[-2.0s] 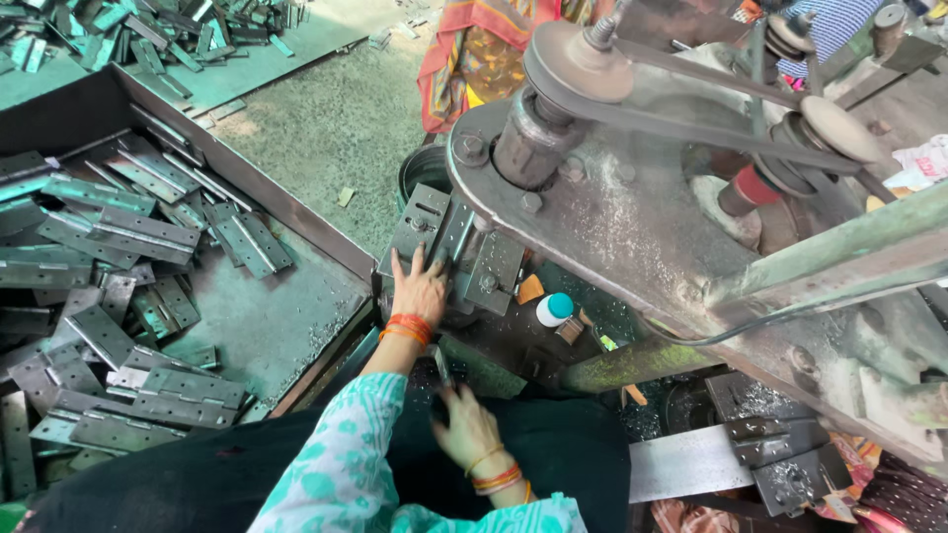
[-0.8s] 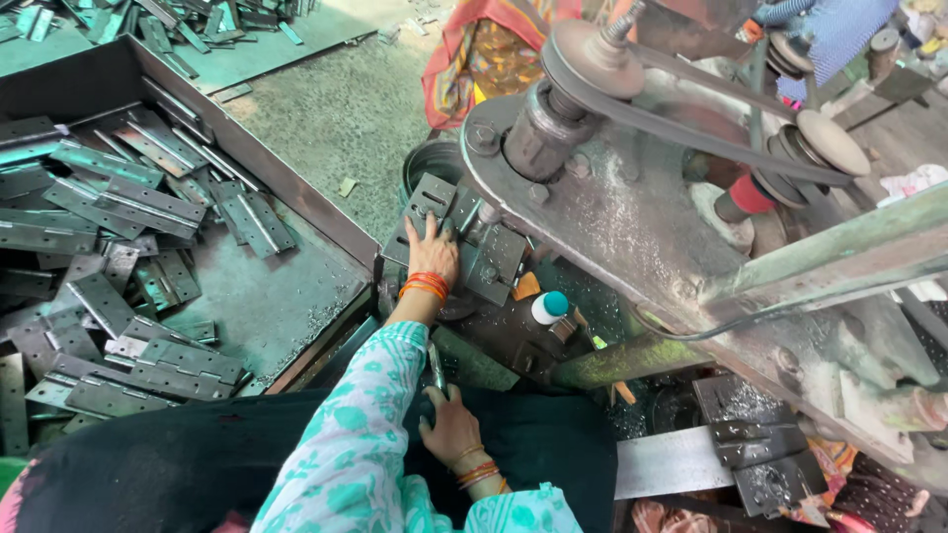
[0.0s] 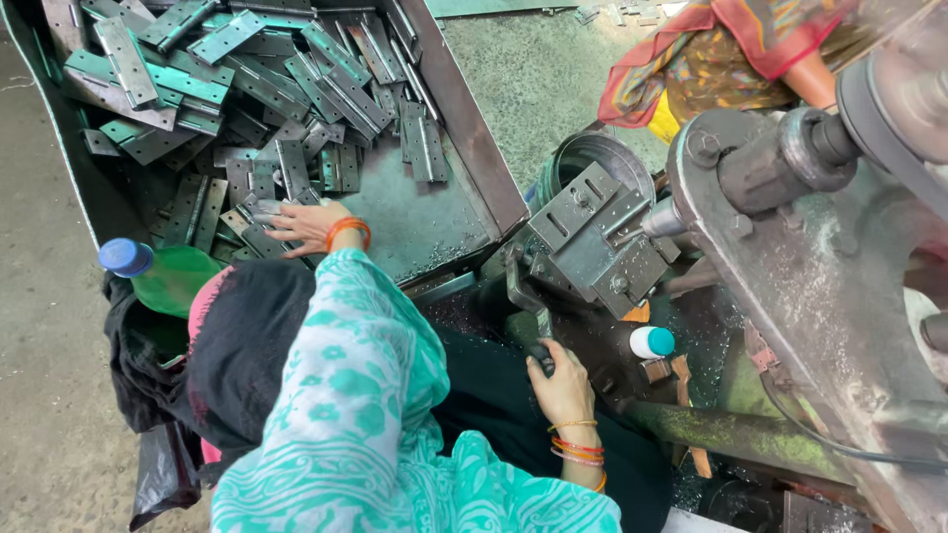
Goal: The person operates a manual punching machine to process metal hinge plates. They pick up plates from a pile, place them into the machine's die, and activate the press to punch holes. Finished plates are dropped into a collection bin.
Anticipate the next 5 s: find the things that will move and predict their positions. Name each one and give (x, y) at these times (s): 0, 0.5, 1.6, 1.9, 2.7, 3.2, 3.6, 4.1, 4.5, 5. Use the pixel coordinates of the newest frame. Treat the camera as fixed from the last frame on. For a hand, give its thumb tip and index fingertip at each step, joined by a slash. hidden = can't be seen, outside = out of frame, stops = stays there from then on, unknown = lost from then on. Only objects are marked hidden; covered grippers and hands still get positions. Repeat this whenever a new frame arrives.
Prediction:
press lever with black knob: (542, 355) (546, 356) (549, 357) (546, 361) (546, 357) (551, 359) (548, 362) (547, 362) (529, 383) (542, 358)
steel hinge plate: hidden hidden hidden hidden (436, 208) (607, 278) (605, 260) (614, 243) stops
steel hinge plate: hidden hidden (406, 194) (388, 209) stops
steel hinge plate: hidden hidden (426, 201) (407, 222) stops
left hand: (321, 205)/(283, 208) (295, 224)/(266, 235) (405, 207)/(380, 197) (378, 240)/(356, 226) (443, 225)/(423, 201) (573, 300)/(571, 288) (574, 289)/(575, 275) (578, 283)/(582, 271) (580, 284)/(590, 269) (567, 286)/(567, 277)
right hand: (529, 359)/(542, 340) (532, 358)/(545, 339) (535, 360)/(547, 343) (535, 364)/(545, 346) (535, 367)/(545, 350) (539, 366)/(549, 354) (536, 374)/(543, 355) (532, 384)/(548, 356) (506, 398)/(522, 372) (529, 373)/(545, 353)

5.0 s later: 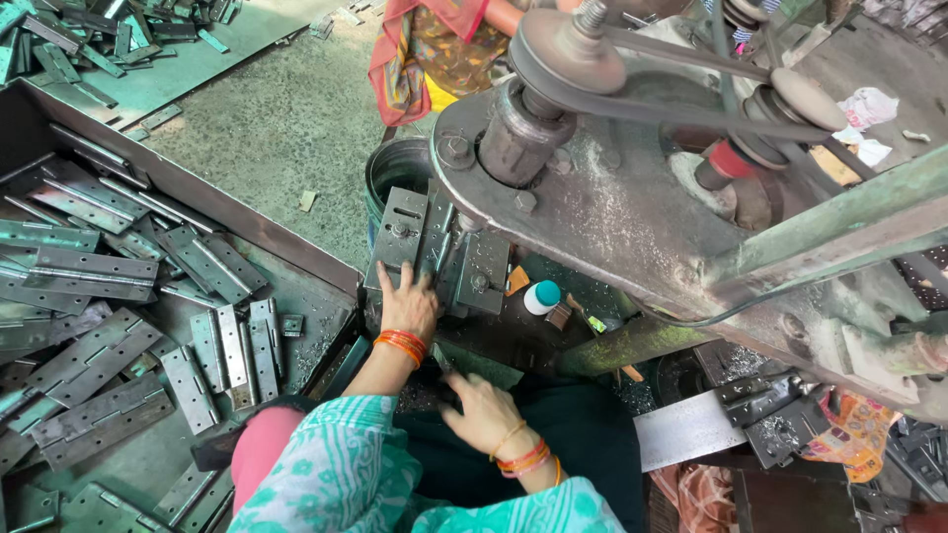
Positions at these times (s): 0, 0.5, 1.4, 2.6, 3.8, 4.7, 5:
press lever with black knob: (447, 388) (450, 401) (451, 425) (459, 393) (466, 391) (480, 418) (480, 418)
steel hinge plate: (441, 246) (445, 240) (454, 231) (447, 236) (448, 273) (472, 295) (445, 291)
left hand: (430, 309)/(428, 299) (439, 284)/(433, 284) (443, 275)/(441, 269) (444, 287)/(440, 281) (449, 325)/(441, 313) (434, 286)/(437, 273) (405, 279)/(402, 252)
right hand: (444, 411)/(448, 381) (447, 426)/(449, 394) (441, 449)/(442, 414) (453, 409)/(458, 380) (457, 403)/(460, 375) (511, 303)/(514, 300) (482, 327)/(482, 312)

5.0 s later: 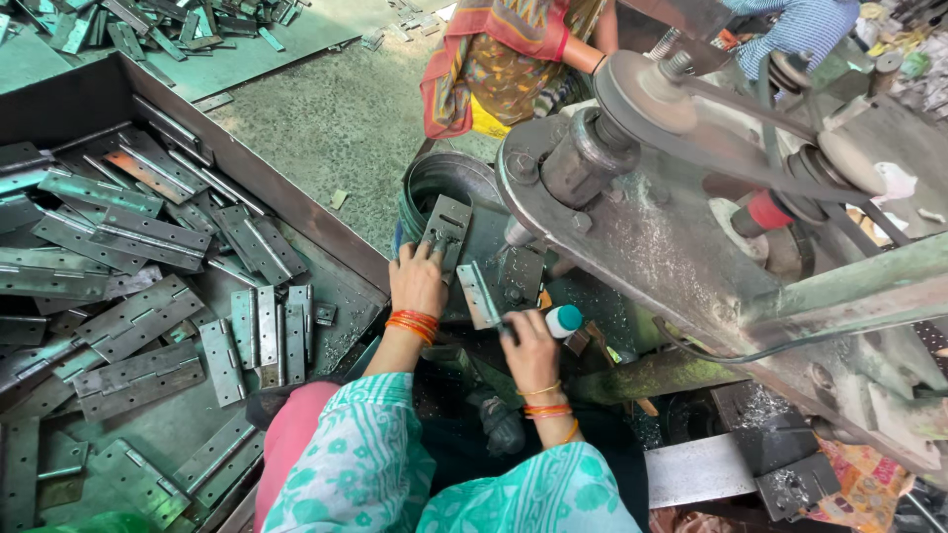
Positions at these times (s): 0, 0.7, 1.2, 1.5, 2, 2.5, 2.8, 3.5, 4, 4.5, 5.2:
press lever with black knob: (499, 423) (484, 395) (470, 424) (475, 401) (469, 412) (468, 426) (477, 407) (467, 428) (477, 393) (472, 396) (468, 398)
steel hinge plate: (478, 295) (484, 268) (483, 267) (481, 260) (482, 245) (487, 239) (490, 240) (492, 231) hidden hidden hidden
steel hinge plate: (222, 361) (222, 361) (222, 361) (222, 361) (222, 361) (222, 361) (222, 361) (222, 361) (222, 361) (210, 344) (363, 273)
left hand: (441, 279)/(442, 253) (463, 314)/(463, 292) (460, 304)/(460, 294) (453, 303)/(455, 294) (464, 287)/(461, 282) (473, 280)/(471, 275) (473, 291)/(468, 278) (475, 276)/(472, 262) (338, 288)/(324, 262) (232, 364)/(221, 342) (366, 288)/(354, 270)
right hand: (509, 334)/(512, 319) (472, 412)/(481, 369) (456, 445)/(460, 409) (467, 423)/(473, 391) (460, 437)/(462, 402) (457, 451)/(461, 411) (468, 425)/(472, 392) (453, 452)/(456, 419) (468, 403)/(471, 379) (460, 404)/(463, 383) (458, 411)/(461, 388)

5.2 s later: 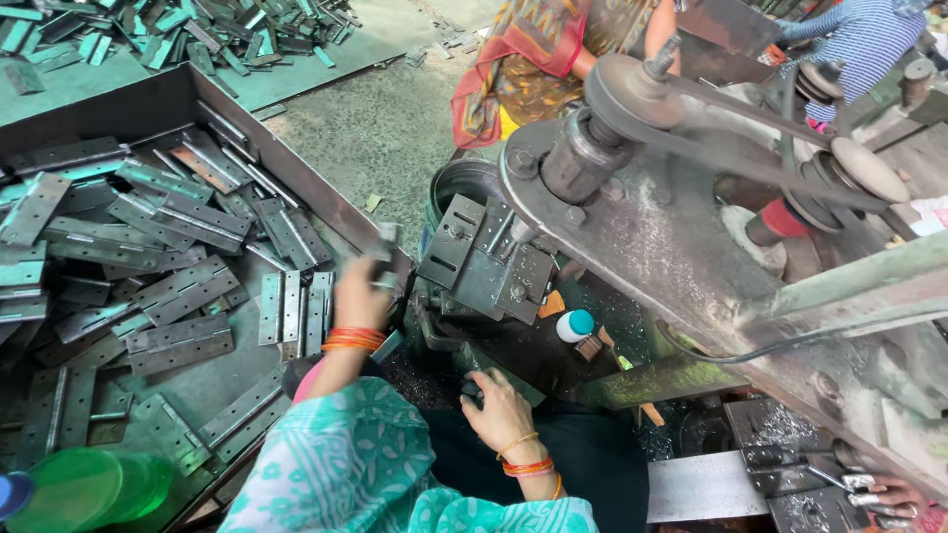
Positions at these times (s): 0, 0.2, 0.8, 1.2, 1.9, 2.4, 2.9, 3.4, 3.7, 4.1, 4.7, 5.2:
press lever with black knob: (474, 389) (475, 392) (475, 421) (487, 396) (477, 421) (482, 407) (484, 403) (478, 418) (482, 397) (479, 394) (508, 420) (508, 420)
steel hinge plate: (385, 261) (486, 271) (503, 245) (505, 242) (506, 231) (503, 246) (508, 243) (514, 231) (500, 244) (490, 284) (514, 303) (493, 279)
left hand: (388, 278)/(379, 260) (467, 328)/(472, 306) (479, 312)/(495, 287) (485, 304)/(487, 288) (487, 288)/(486, 279) (493, 283)/(491, 278) (493, 289)/(491, 275) (500, 270)/(499, 256) (489, 283)/(484, 278) (470, 326)/(469, 312) (482, 291)/(485, 274) (479, 308)/(479, 287)
right hand: (463, 399)/(468, 379) (466, 399)/(473, 376) (461, 442)/(468, 406) (478, 404)/(485, 381) (464, 438)/(471, 407) (471, 423)/(481, 389) (476, 415)/(481, 385) (464, 438)/(470, 408) (472, 411)/(480, 384) (467, 399)/(476, 380) (530, 334)/(545, 313) (495, 334)/(494, 313)

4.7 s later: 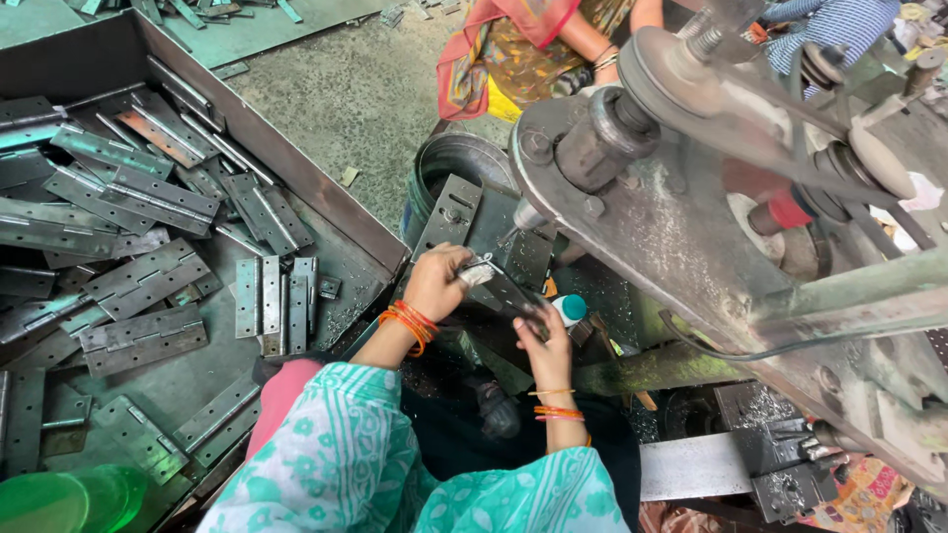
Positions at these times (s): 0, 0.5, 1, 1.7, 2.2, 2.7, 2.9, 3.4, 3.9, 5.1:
press lever with black knob: (498, 412) (498, 412) (480, 391) (463, 411) (473, 393) (476, 390) (469, 398) (472, 391) (466, 383) (471, 392)
steel hinge plate: (507, 293) (481, 268) (487, 251) (487, 239) (491, 229) (495, 222) (494, 217) hidden hidden hidden
steel hinge plate: (247, 298) (247, 298) (247, 298) (247, 298) (247, 298) (247, 298) (247, 298) (247, 298) (244, 281) (483, 240)
left hand: (471, 280)/(474, 261) (466, 296)/(465, 274) (462, 295)/(466, 277) (470, 279)/(467, 272) (479, 268)/(477, 261) (480, 268)/(474, 258) (480, 259)/(476, 253) (430, 244)/(430, 216) (274, 306)/(233, 282) (470, 326)/(453, 290)
right hand: (520, 322)/(535, 300) (484, 323)/(483, 302) (465, 414)/(470, 377) (451, 425)/(458, 391) (465, 408)/(472, 375) (466, 407)/(472, 378) (462, 418)/(465, 388) (463, 403)/(469, 375) (458, 392)/(462, 367) (459, 401)/(464, 372)

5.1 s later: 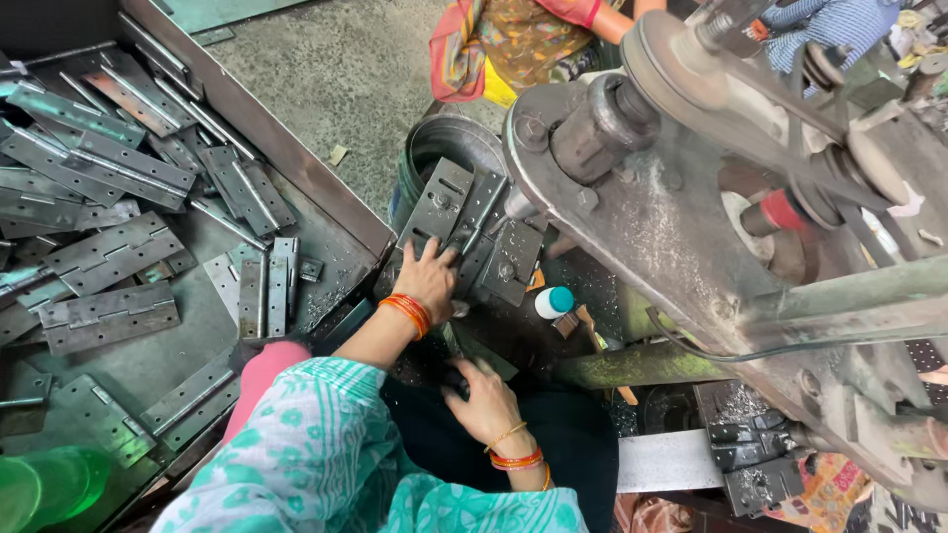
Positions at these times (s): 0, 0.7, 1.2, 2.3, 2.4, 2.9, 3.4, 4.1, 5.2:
press lever with black knob: (458, 381) (448, 397) (448, 398) (461, 380) (452, 391) (455, 382) (457, 382) (466, 376) (483, 395)
steel hinge plate: (477, 225) (481, 212) (485, 210) (487, 201) (488, 200) (490, 194) (483, 203) (477, 264) (475, 248)
left hand: (459, 313)/(443, 275) (447, 274)/(449, 265) (461, 257)/(459, 250) (471, 244)/(468, 232) (472, 241)/(469, 230) (474, 239)/(474, 225) (468, 244)/(467, 234) (454, 294)/(454, 278) (457, 302)/(454, 266)
right hand: (445, 390)/(451, 360) (433, 414)/(439, 382) (433, 409)/(441, 376) (449, 390)/(459, 357) (443, 396)/(452, 366) (446, 403)/(452, 373) (447, 396)/(454, 364) (451, 373)/(464, 350) (470, 334)/(477, 306)

